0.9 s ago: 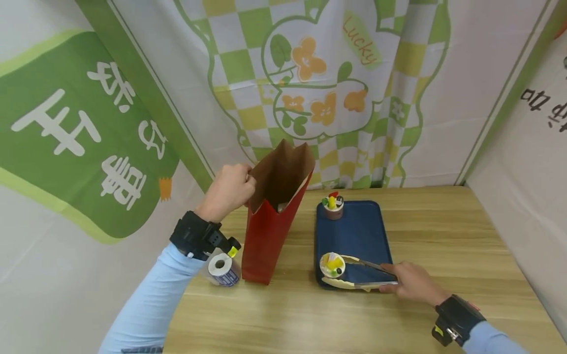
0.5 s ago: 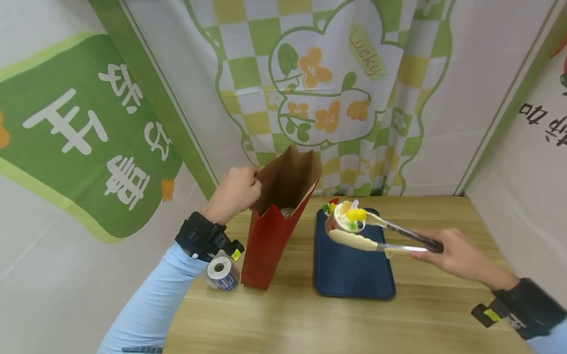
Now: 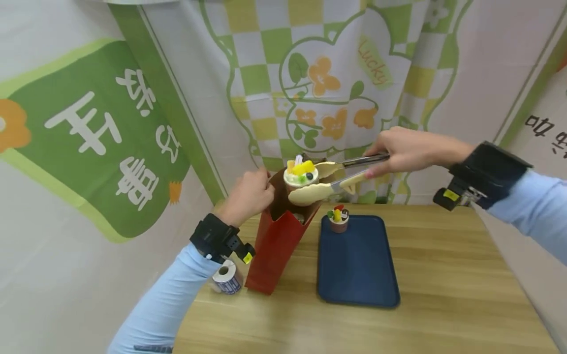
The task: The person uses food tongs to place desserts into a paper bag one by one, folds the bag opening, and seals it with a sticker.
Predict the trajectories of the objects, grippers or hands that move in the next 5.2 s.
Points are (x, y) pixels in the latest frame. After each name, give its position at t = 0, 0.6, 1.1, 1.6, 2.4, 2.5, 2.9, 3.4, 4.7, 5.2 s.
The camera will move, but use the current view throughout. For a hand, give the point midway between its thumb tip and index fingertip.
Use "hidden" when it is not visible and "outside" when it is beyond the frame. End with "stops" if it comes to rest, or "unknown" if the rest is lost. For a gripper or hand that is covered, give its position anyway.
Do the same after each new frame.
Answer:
metal tongs with cream tips: (341, 177) (290, 194) (291, 197) (293, 200) (391, 216) (384, 225) (359, 229) (381, 214) (298, 201) (284, 203)
cupcake with white cream and yellow fruit: (301, 177) (285, 205) hidden hidden hidden hidden hidden hidden hidden hidden
brown cupcake with red, yellow and green toppings: (338, 219) (338, 219) (338, 219) (338, 219) (338, 219) (338, 219) (338, 219) (355, 195) (283, 206) hidden
right hand: (354, 170) (303, 174) (290, 208) (302, 193) (396, 224) (387, 232) (364, 235) (385, 224) (306, 186) (292, 194)

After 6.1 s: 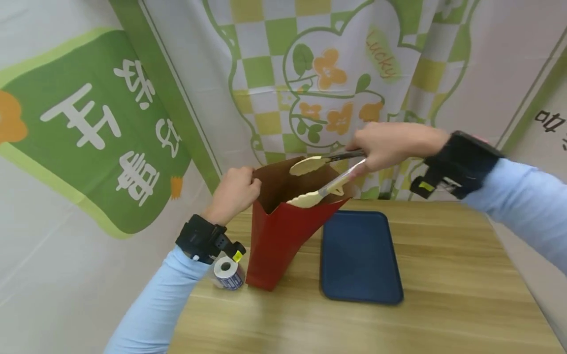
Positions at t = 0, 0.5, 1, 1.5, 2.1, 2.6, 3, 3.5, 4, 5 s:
red paper bag: (283, 224) (278, 220) (275, 219) (273, 218) (275, 218) (264, 217) (266, 220) (280, 237) (289, 242) (320, 302)
metal tongs with cream tips: (331, 175) (439, 198) (437, 250) (395, 248) (379, 241) stops
left hand: (249, 183) (229, 183) (229, 178) (223, 176) (243, 217) (245, 210) (241, 215) (243, 213) (243, 224) (258, 272)
right hand: (338, 168) (430, 209) (419, 267) (381, 267) (317, 210) (275, 195) (286, 194) (311, 200) (321, 227) (372, 284)

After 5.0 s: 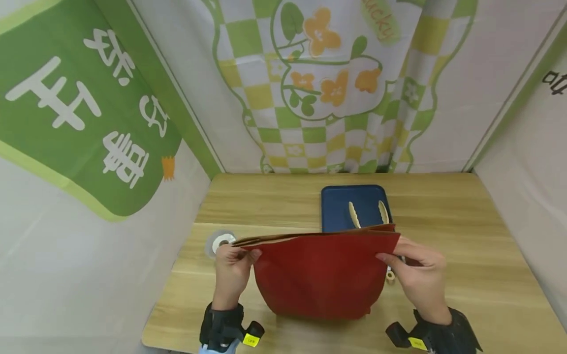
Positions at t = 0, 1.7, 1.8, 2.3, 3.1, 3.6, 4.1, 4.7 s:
red paper bag: (319, 271) (354, 265) (353, 260) (350, 249) (352, 253) (355, 265) (351, 267) (359, 272)
left hand: (257, 247) (300, 241) (300, 237) (297, 225) (306, 225) (304, 233) (301, 234) (321, 242)
right hand: (369, 252) (403, 253) (400, 245) (393, 224) (396, 232) (399, 238) (395, 252) (391, 246)

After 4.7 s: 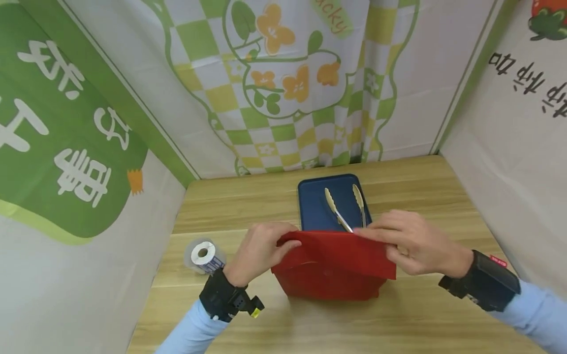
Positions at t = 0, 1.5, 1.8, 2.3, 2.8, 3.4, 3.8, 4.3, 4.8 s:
left hand: (292, 239) (266, 242) (242, 242) (195, 262) (159, 281) (164, 276) (185, 262) (194, 257) (200, 260)
right hand: (356, 236) (354, 240) (336, 244) (292, 272) (200, 301) (174, 261) (202, 250) (209, 249) (207, 252)

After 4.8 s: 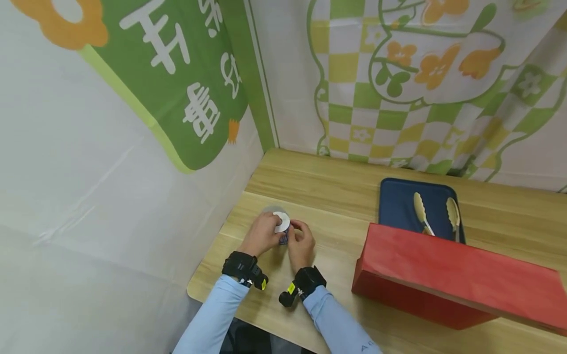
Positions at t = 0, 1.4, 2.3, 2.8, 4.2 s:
right hand: (282, 223) (282, 224) (282, 225) (285, 225) (302, 228)

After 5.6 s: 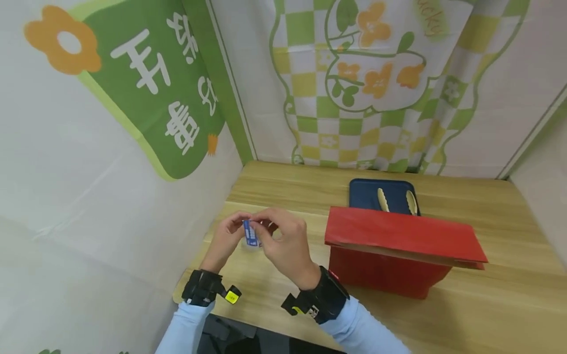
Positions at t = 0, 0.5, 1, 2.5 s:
blue rectangular sticker: (251, 233) (294, 225) (385, 242) hidden
left hand: (249, 220) (321, 205) (363, 221) unknown
right hand: (245, 220) (292, 208) (382, 226) unknown

